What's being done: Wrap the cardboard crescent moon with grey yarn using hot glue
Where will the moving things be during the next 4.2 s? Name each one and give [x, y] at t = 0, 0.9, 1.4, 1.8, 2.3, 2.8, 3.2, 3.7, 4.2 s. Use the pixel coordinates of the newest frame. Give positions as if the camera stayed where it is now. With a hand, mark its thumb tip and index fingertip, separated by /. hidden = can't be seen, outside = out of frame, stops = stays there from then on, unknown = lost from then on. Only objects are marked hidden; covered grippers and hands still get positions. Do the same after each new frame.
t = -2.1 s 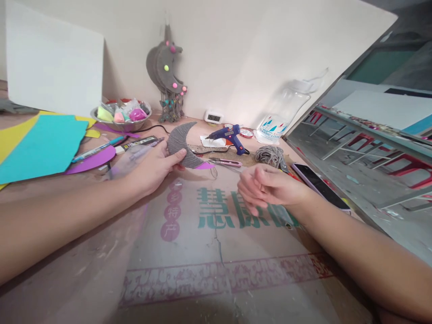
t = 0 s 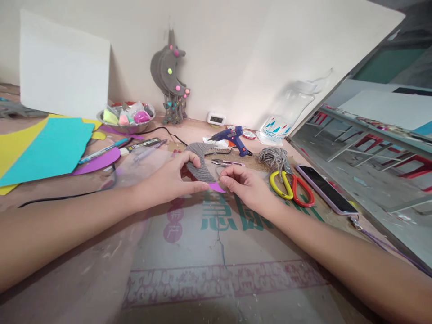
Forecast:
crescent moon wrapped in grey yarn with purple tip: [199, 162] [195, 152] [192, 157] [189, 152] [192, 149] [187, 152] [187, 158] [186, 158] [181, 153]
small pink thread snips: [227, 163] [227, 163] [227, 163] [227, 163] [227, 163] [224, 160] [241, 165] [239, 152] [251, 170]
left hand: [211, 186]/[199, 171] [194, 156]/[198, 164] [204, 163]/[203, 152] [202, 160]/[203, 169] [199, 157]/[196, 169] [194, 163]/[191, 179] [200, 164]/[200, 157] [202, 162]/[202, 166] [193, 153]/[193, 154]
right hand: [220, 178]/[223, 182] [228, 172]/[225, 173] [225, 181]/[223, 183] [216, 193]/[214, 191] [233, 166]/[228, 160] [237, 165]/[232, 162] [247, 150]/[239, 154] [240, 155]/[239, 158] [249, 169]/[248, 176]

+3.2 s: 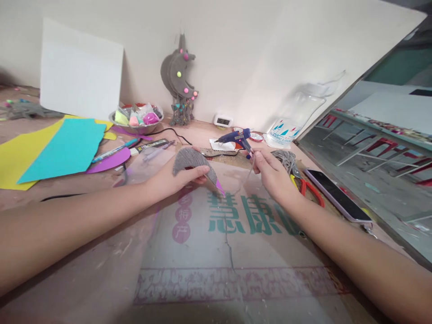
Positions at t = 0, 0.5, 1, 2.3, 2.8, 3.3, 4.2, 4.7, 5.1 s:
small pink thread snips: [251, 169] [249, 157] [259, 175] [275, 145] [278, 144] [235, 181] [220, 196] [230, 184] [225, 187]
left hand: [209, 166]/[209, 160] [211, 165]/[210, 168] [202, 155]/[201, 156] [203, 157]/[205, 163] [209, 159]/[207, 166] unknown
right hand: [256, 153]/[247, 157] [248, 158]/[247, 161] [258, 173]/[256, 180] [277, 143]/[278, 146] [280, 139]/[274, 135] [238, 188]/[228, 174] [224, 203]/[217, 191] [232, 193]/[222, 179] [227, 194]/[220, 181]

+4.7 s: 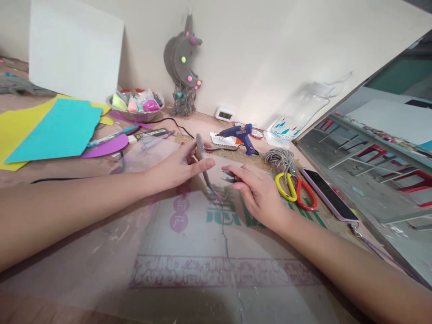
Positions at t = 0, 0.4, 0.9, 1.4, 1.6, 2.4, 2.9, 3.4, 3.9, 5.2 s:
crescent moon wrapped in grey yarn with purple tip: [200, 156] [194, 149] [197, 148] [207, 147] [206, 146] [210, 147] [210, 147] [200, 138] stops
small pink thread snips: [229, 177] [224, 180] [229, 172] [228, 161] stops
blue hot glue gun: [239, 132] [239, 132] [239, 132] [239, 132] [239, 132] [241, 132] [247, 126] [247, 143] [249, 176] [241, 181]
left hand: [217, 160]/[214, 152] [208, 155]/[199, 173] [210, 155]/[198, 172] [213, 156]/[203, 168] [213, 153]/[201, 166] [210, 151]/[200, 166] [211, 152]/[201, 165] [203, 145]/[195, 159] [202, 142]/[197, 158] [201, 143]/[198, 163]
right hand: [232, 185]/[222, 172] [227, 187]/[221, 174] [233, 178]/[228, 167] [239, 160]/[233, 148] [243, 160]/[237, 153] [242, 143]/[245, 138] [241, 136]/[241, 137] unknown

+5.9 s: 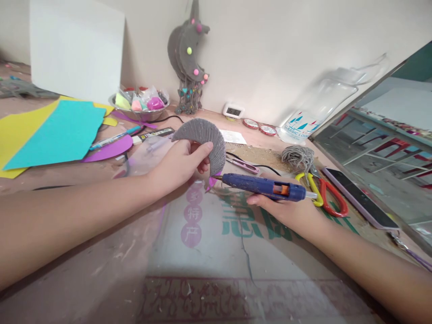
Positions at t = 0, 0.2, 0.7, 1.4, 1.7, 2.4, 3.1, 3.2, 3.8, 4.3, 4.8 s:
blue hot glue gun: [262, 186] [263, 186] [265, 184] [267, 180] [268, 178] [266, 176] [258, 121] [258, 116] [255, 126] stops
right hand: [245, 198]/[260, 198] [245, 198]/[259, 197] [247, 194]/[261, 194] [250, 190]/[255, 185] [251, 188]/[256, 183] [251, 186]/[254, 179] unknown

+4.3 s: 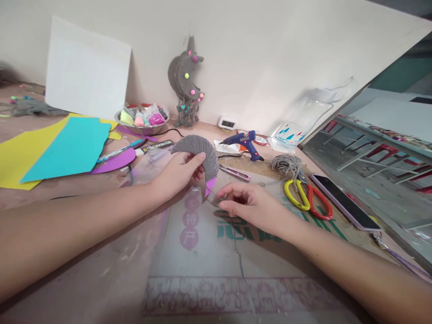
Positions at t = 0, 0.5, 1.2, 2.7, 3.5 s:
crescent moon wrapped in grey yarn with purple tip: [206, 149] [208, 153] [211, 155] [215, 154] [215, 155]
left hand: [207, 154]/[203, 171] [212, 160]/[206, 179] [214, 162]/[209, 181] [222, 176]/[206, 187] [222, 178]/[206, 190]
right hand: [219, 203]/[216, 201] [228, 185]/[228, 191] [228, 184]/[228, 190] [234, 185]/[236, 179] [226, 187]/[226, 191]

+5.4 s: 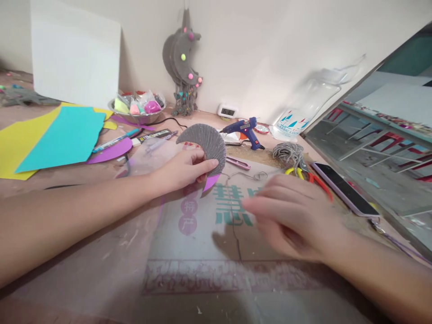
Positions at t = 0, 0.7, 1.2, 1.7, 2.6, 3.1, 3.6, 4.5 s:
crescent moon wrapped in grey yarn with purple tip: [211, 141] [212, 142] [213, 141] [213, 141] [213, 142] [215, 145] [215, 147] [218, 149]
left hand: [221, 161]/[204, 173] [221, 162]/[204, 175] [221, 164]/[205, 176] [220, 162]/[205, 176] [222, 162]/[205, 176] [224, 166]/[205, 180] [224, 168]/[206, 182] [225, 170]/[206, 183]

